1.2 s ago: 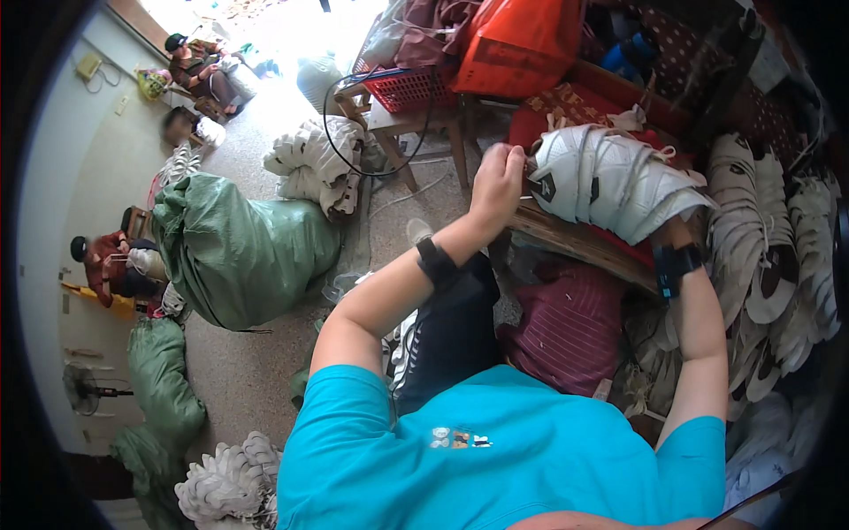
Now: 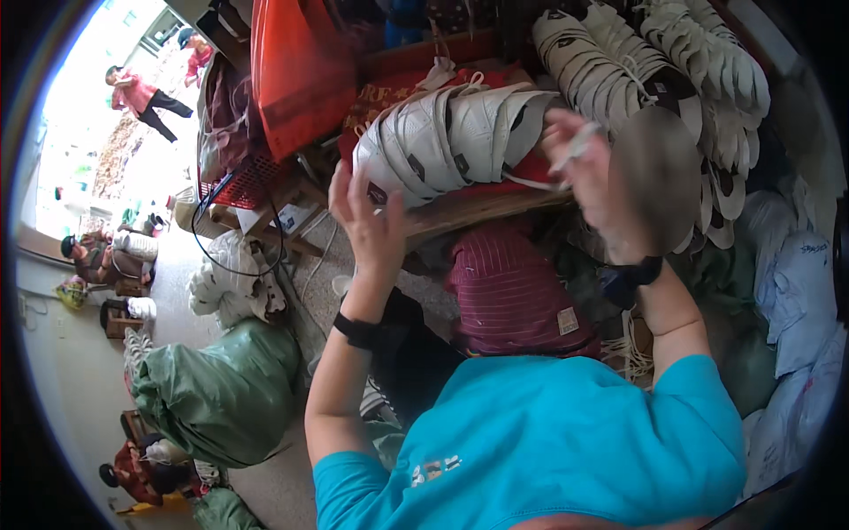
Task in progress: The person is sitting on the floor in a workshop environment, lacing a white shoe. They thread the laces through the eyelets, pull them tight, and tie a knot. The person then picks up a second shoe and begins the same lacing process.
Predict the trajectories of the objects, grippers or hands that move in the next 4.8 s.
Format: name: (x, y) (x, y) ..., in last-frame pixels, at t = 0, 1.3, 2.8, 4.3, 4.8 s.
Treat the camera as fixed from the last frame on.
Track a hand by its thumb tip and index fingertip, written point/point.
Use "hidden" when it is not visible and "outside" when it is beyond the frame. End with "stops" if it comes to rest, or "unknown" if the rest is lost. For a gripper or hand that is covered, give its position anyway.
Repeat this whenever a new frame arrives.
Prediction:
long white cord: (533, 183) (361, 209) (513, 128) stops
stack of white shoe uppers: hidden (342, 387) (451, 307) (514, 258) (481, 263)
left hand: (406, 192)/(375, 160) (361, 393)/(367, 394) (441, 308)/(446, 294) (503, 246)/(479, 222) (494, 249)/(471, 223)
right hand: (563, 145)/(555, 122) (591, 120)/(586, 110) (459, 278)/(423, 272) (551, 219)/(539, 224) (635, 306)/(633, 309)

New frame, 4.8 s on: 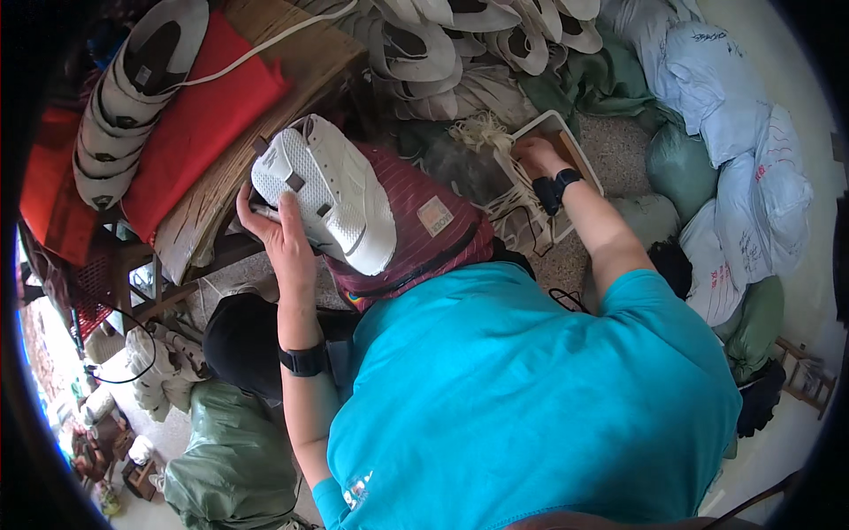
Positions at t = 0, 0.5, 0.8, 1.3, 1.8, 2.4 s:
right hand: (512, 148)/(512, 151) (512, 149)/(516, 150) (500, 149)/(506, 149) (501, 146)/(507, 142) (498, 134)/(502, 132) (500, 133)/(505, 133)

